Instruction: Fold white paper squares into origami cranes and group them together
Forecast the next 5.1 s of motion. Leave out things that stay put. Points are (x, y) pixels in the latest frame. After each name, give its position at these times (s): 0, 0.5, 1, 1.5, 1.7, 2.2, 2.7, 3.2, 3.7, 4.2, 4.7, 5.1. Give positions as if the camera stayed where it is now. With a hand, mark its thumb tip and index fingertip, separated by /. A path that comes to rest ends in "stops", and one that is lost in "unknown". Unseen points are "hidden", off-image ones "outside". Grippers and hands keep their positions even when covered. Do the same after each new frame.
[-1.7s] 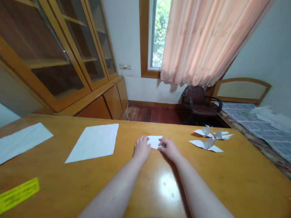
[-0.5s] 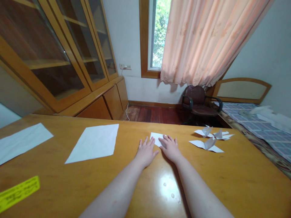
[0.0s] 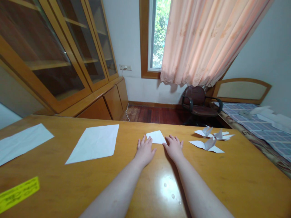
partly folded white origami paper: (156, 137) (159, 138) (158, 139) (159, 140) (159, 140) (158, 141) (157, 141) (157, 141) (157, 142) (157, 144) (154, 142) (154, 142)
left hand: (155, 149)/(153, 139) (155, 149)/(155, 142) (154, 148)/(154, 140) (154, 148)/(156, 141) (154, 146)/(156, 138) (156, 149)/(159, 144) (156, 150)/(158, 145) (158, 152)/(158, 141) (159, 155)/(159, 142) (159, 153)/(158, 143) (155, 149)/(155, 141) (155, 149)/(155, 141)
right hand: (164, 143)/(166, 138) (166, 142)/(168, 143) (168, 142)/(166, 139) (166, 142)/(166, 144) (165, 141)/(166, 146) (165, 143)/(162, 139) (162, 143)/(160, 142) (160, 145)/(157, 144) (163, 143)/(160, 138) (162, 143)/(160, 140) (159, 149)/(158, 141) (157, 152)/(158, 140)

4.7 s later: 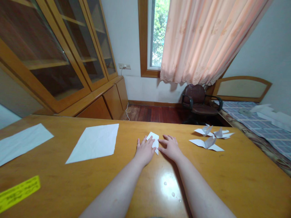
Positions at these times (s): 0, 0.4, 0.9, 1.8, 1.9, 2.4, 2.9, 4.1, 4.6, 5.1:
partly folded white origami paper: (154, 141) (154, 141) (157, 144) (158, 152) (158, 152) (159, 149) (159, 149) (161, 154) stops
left hand: (155, 148)/(155, 140) (155, 148)/(155, 140) (157, 150)/(158, 143) (155, 145)/(155, 145) (154, 144)/(155, 145) (153, 143)/(156, 144) (157, 145)/(155, 143) (159, 146)/(157, 150) stops
right hand: (159, 148)/(158, 140) (157, 150)/(158, 139) (161, 144)/(161, 137) (161, 146)/(160, 139) (160, 145)/(159, 140) (164, 141)/(162, 142) (165, 139)/(163, 137) (159, 143)/(161, 148) stops

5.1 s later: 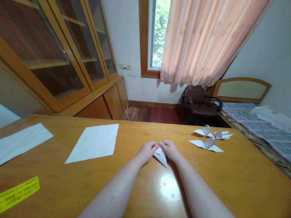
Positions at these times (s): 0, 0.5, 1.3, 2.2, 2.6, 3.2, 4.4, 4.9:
partly folded white origami paper: (161, 155) (160, 153) (161, 153) (161, 153) (162, 151) (162, 149) (160, 148) (160, 147)
left hand: (159, 146)/(156, 150) (158, 144)/(154, 150) (157, 143)/(153, 149) (158, 144)/(153, 149) (157, 143)/(154, 149) (156, 142)/(157, 146) (154, 141)/(157, 144) (155, 141)/(157, 140)

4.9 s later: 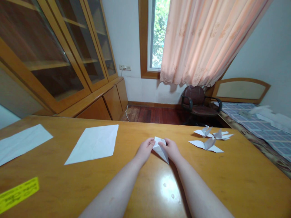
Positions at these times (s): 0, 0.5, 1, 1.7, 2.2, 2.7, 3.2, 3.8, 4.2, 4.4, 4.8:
partly folded white origami paper: (160, 148) (160, 148) (160, 148) (160, 148) (161, 149) (159, 149) (158, 147) (158, 144) (156, 136) (158, 136) (157, 138)
left hand: (155, 141)/(157, 141) (155, 143)/(155, 136) (155, 145)/(155, 138) (156, 145)/(156, 140) (156, 152)/(156, 136) (154, 146)/(155, 138) (152, 144)/(154, 140) (151, 141)/(151, 139) (154, 141)/(157, 139) (158, 143)/(160, 137) (155, 142)/(158, 137)
right hand: (159, 142)/(161, 146) (160, 142)/(161, 144) (160, 143)/(161, 144) (159, 142)/(160, 144) (161, 141)/(161, 142) (162, 140)/(162, 143) (160, 144)/(160, 137) (163, 139)/(162, 140) (159, 143)/(158, 141) (159, 145)/(157, 144) (160, 143)/(158, 144)

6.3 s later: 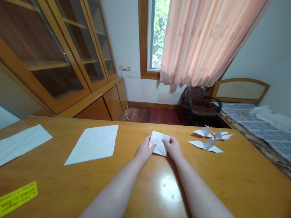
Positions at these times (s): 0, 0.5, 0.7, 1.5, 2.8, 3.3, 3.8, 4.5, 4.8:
left hand: (156, 145)/(154, 136) (153, 148)/(152, 138) (153, 148)/(152, 138) (154, 148)/(154, 139) (153, 149)/(156, 144) (158, 153)/(157, 144) (155, 147)/(157, 148) (152, 146)/(153, 146) (155, 145)/(154, 146)
right hand: (163, 139)/(163, 139) (162, 145)/(163, 141) (163, 145)/(164, 136) (158, 147)/(159, 141) (161, 145)/(157, 141) (159, 146)/(158, 141) (157, 145)/(157, 142) (160, 149)/(157, 148) (160, 147)/(158, 148)

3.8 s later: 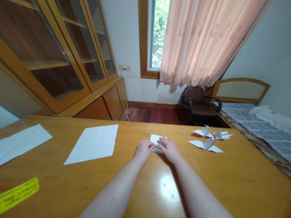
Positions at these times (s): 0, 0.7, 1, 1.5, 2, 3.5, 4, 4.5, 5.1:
partly folded white origami paper: (156, 144) (155, 142) (156, 141) (157, 142) (157, 147) (162, 146) (162, 147) (158, 141) (157, 142)
left hand: (155, 146)/(156, 147) (152, 145)/(153, 145) (154, 144)/(153, 146) (152, 146)/(153, 146) (150, 149)/(153, 141) (155, 148)/(160, 141) (158, 149)/(161, 146) (151, 147)/(155, 140) (154, 149)/(155, 138)
right hand: (157, 145)/(157, 142) (160, 149)/(157, 147) (160, 147)/(158, 148) (159, 147)/(157, 142) (163, 147)/(159, 142) (168, 141)/(168, 142) (168, 141)/(169, 137) (160, 144)/(159, 145) (160, 148)/(156, 149)

